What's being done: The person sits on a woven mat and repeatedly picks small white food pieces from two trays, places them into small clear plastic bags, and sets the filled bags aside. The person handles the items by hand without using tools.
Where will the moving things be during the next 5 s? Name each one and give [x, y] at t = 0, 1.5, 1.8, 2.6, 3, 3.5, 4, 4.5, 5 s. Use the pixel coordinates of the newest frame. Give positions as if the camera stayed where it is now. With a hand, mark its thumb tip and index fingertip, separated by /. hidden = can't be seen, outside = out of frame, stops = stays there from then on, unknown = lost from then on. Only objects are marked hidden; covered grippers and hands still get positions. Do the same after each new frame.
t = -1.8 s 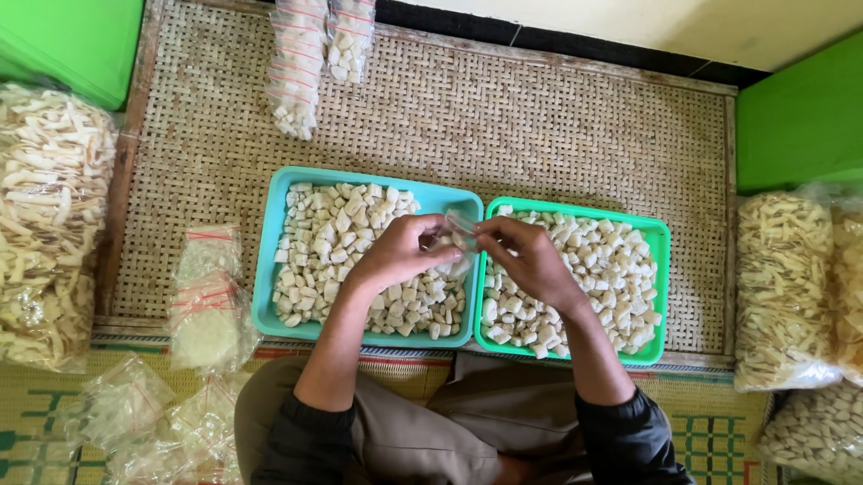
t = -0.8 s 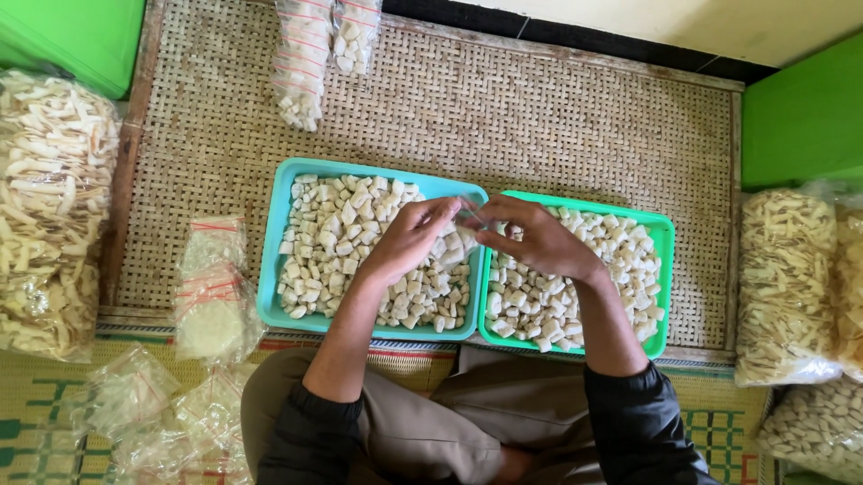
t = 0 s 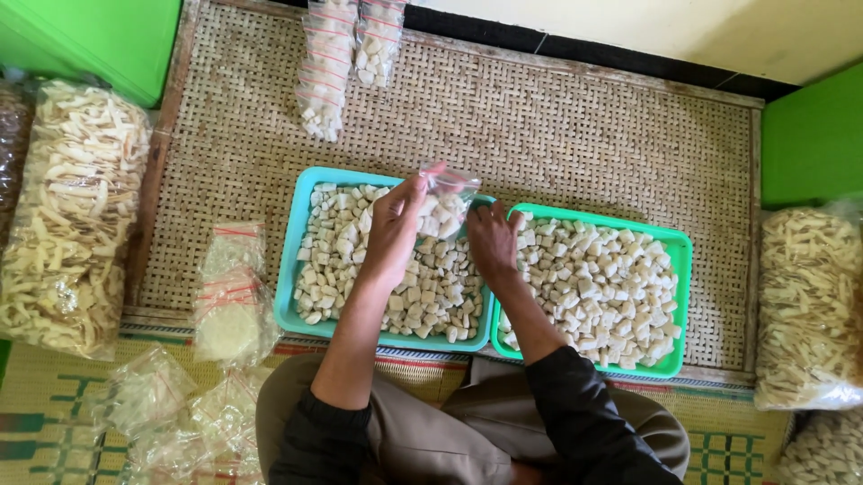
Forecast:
small clear zip bag of white pieces: [445, 203] [461, 234] [465, 239] [465, 225] [460, 223] [424, 130] [390, 70] [382, 62] [387, 62]
left hand: [421, 177]/[443, 163] [471, 193]/[496, 194] [483, 211]/[500, 199] [472, 191]/[486, 199] [473, 204]/[476, 198] [437, 186]/[440, 176] [483, 205]/[482, 211] stops
right hand: [476, 218]/[472, 216] [492, 225]/[484, 210] [496, 213]/[479, 202] [496, 200]/[496, 191] [477, 210]/[479, 207] [451, 120]/[453, 121] [403, 69]/[407, 68] [393, 64]/[398, 58] [395, 89]/[404, 78]

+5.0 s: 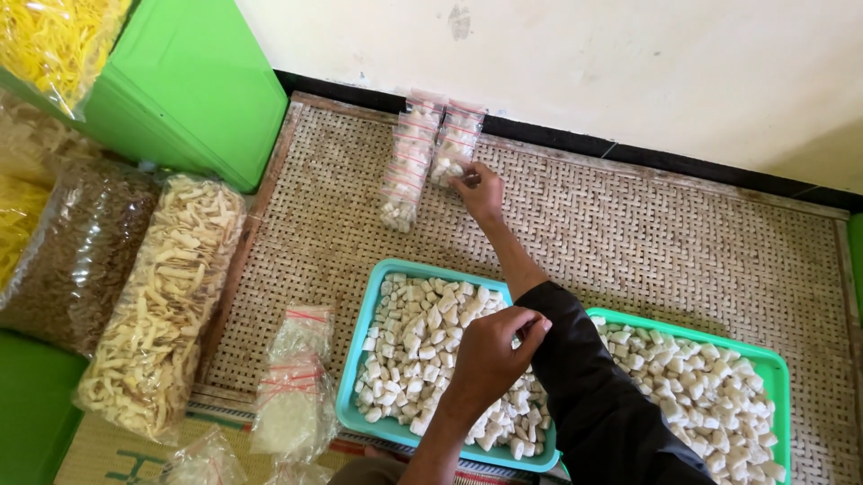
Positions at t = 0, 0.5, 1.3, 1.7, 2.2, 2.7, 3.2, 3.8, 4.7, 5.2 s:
small clear zip bag of white pieces: [449, 166] [429, 186] stops
small clear zip bag with red seal: hidden hidden [275, 359] [275, 376] [419, 391] [543, 418] [546, 411] [515, 399] [508, 391] [509, 387]
left hand: [546, 321]/[546, 325] [543, 323]/[538, 323] [282, 359]/[266, 360] [274, 367]/[270, 365] [420, 365]/[419, 341] [514, 413]/[523, 386] [522, 424]/[522, 417] [535, 418]/[537, 413] [529, 407]/[530, 406] [525, 410]/[526, 414]
right hand: [450, 181]/[458, 172] [462, 194]/[481, 176] [490, 391]/[491, 388] [478, 406]/[478, 405] [494, 422]/[494, 405] [570, 425]/[561, 425] [571, 406]/[611, 390] [535, 416]/[533, 408] [520, 408]/[518, 401] [526, 407]/[520, 404]

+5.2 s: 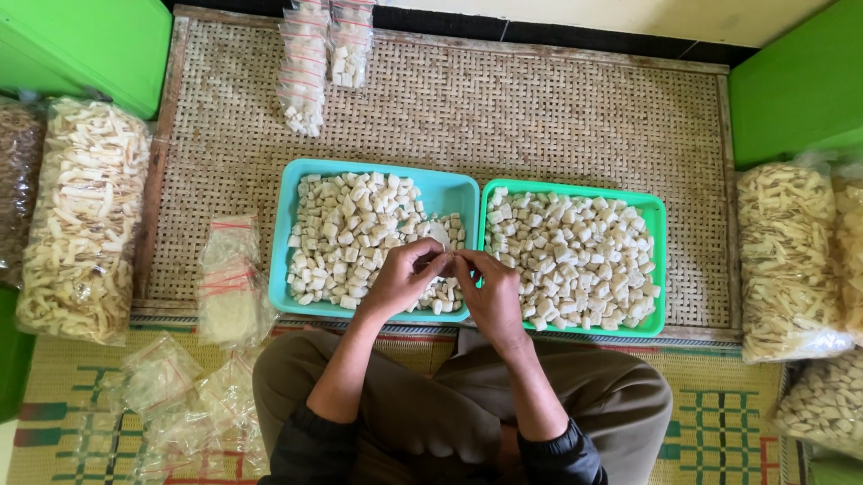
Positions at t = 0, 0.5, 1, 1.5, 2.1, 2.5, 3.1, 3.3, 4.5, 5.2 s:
small clear zip bag with red seal: [440, 242] [445, 253] [458, 248] [450, 233] [444, 240] [447, 241] [434, 248] [442, 247] [417, 241] [432, 250]
left hand: [455, 258]/[457, 262] [447, 251]/[452, 258] [448, 262]/[440, 252] [434, 252]/[443, 246] [422, 246]/[427, 230] [427, 246]/[425, 254] [419, 256]/[418, 274] [426, 263]/[443, 253] [410, 243]/[412, 246] [432, 255]/[431, 261]
right hand: [457, 257]/[452, 256] [452, 261]/[450, 261] [447, 269]/[449, 253] [448, 255]/[450, 252] [458, 252]/[460, 241] [453, 254]/[454, 261] [450, 255]/[449, 276] [447, 258]/[453, 273] [442, 271]/[459, 265] [435, 262]/[442, 257]

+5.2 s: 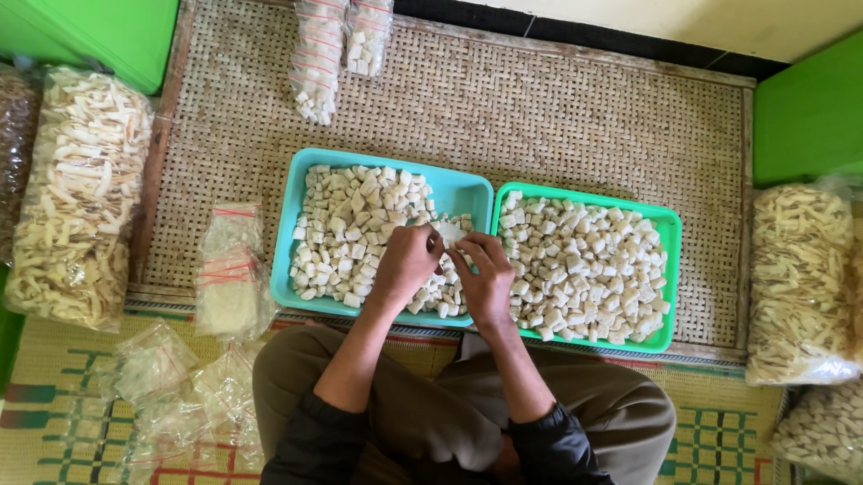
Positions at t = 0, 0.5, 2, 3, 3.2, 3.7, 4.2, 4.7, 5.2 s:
small clear zip bag with red seal: [446, 236] [447, 245] [463, 226] [462, 247] [460, 239] [455, 243] [448, 237] [418, 221] [423, 225]
left hand: [446, 241]/[444, 247] [452, 246]/[451, 252] [452, 223]/[456, 233] [440, 231]/[445, 208] [440, 233]/[446, 225] [442, 227]/[447, 229] [444, 236]/[445, 225] [406, 210]/[408, 209] [416, 218]/[419, 214]
right hand: [449, 247]/[457, 243] [448, 251]/[455, 248] [481, 230]/[482, 250] [453, 276]/[438, 247] [456, 264]/[446, 236] [448, 271]/[427, 239] [448, 259]/[449, 256] [461, 245]/[461, 237] [456, 244]/[457, 237]

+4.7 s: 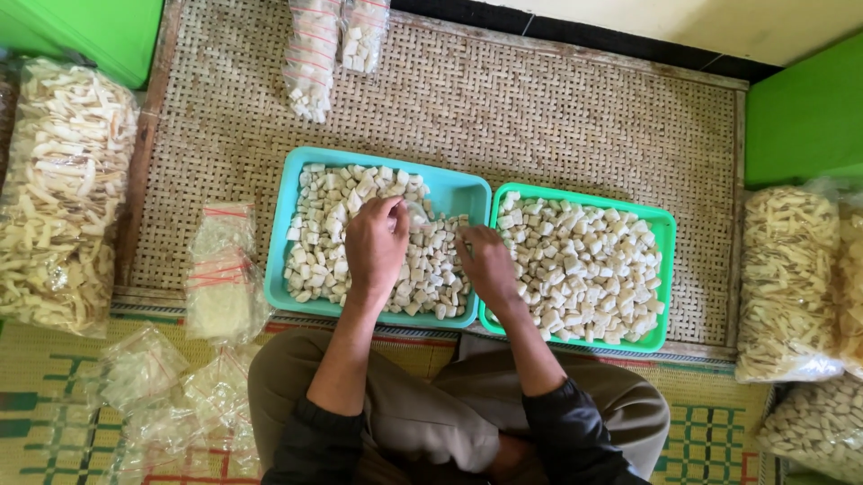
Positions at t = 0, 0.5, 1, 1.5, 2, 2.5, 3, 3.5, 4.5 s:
small clear zip bag with red seal: [413, 217] [418, 221] [442, 233] [445, 235] [451, 232] [451, 244] [459, 252] [456, 240] [424, 196]
left hand: [400, 206]/[402, 205] [411, 214]/[414, 210] [432, 228]/[430, 234] [447, 236]/[443, 242] [451, 226]/[433, 208] [461, 246]/[460, 236] [460, 239]/[458, 261] [466, 248]/[464, 226] [392, 190]/[406, 189]
right hand: [455, 241]/[455, 233] [451, 239]/[451, 233] [460, 240]/[456, 231] [448, 251]/[446, 243] [468, 228]/[468, 226] [464, 233]/[465, 234] [469, 244]/[463, 247] [478, 245]/[458, 238] [483, 216]/[482, 206]

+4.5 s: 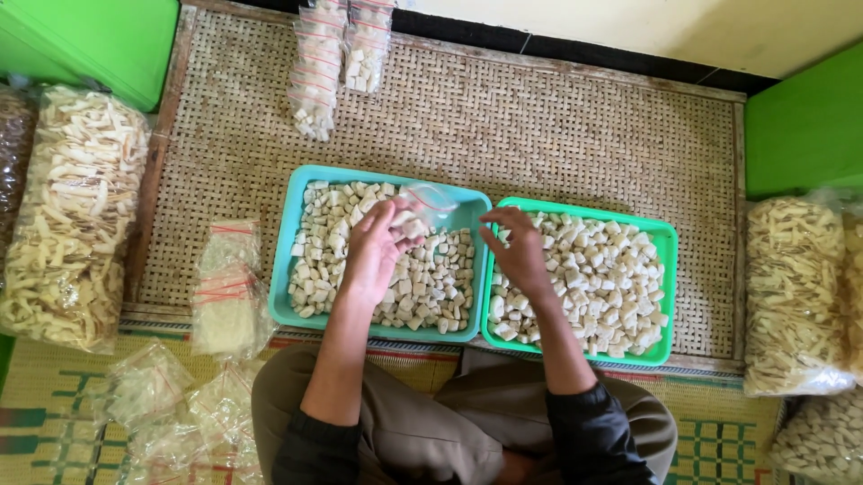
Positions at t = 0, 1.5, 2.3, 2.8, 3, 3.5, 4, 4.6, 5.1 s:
small clear zip bag with red seal: [422, 210] [449, 240] [441, 238] [449, 242] [447, 244] [450, 250] [457, 252] [442, 239] [432, 247]
left hand: [391, 205]/[405, 203] [435, 220]/[452, 218] [463, 248]/[452, 212] [464, 251]/[441, 198] [470, 255]/[455, 204] [465, 259]/[460, 232] [459, 257]/[460, 251] [453, 238]/[446, 219] [430, 242]/[423, 252]
right hand: [481, 229]/[481, 219] [469, 236]/[476, 222] [455, 256]/[458, 238] [468, 256]/[453, 242] [472, 263]/[447, 241] [481, 266]/[456, 250] [489, 257]/[464, 251] [461, 247]/[457, 242] [442, 259]/[439, 260]

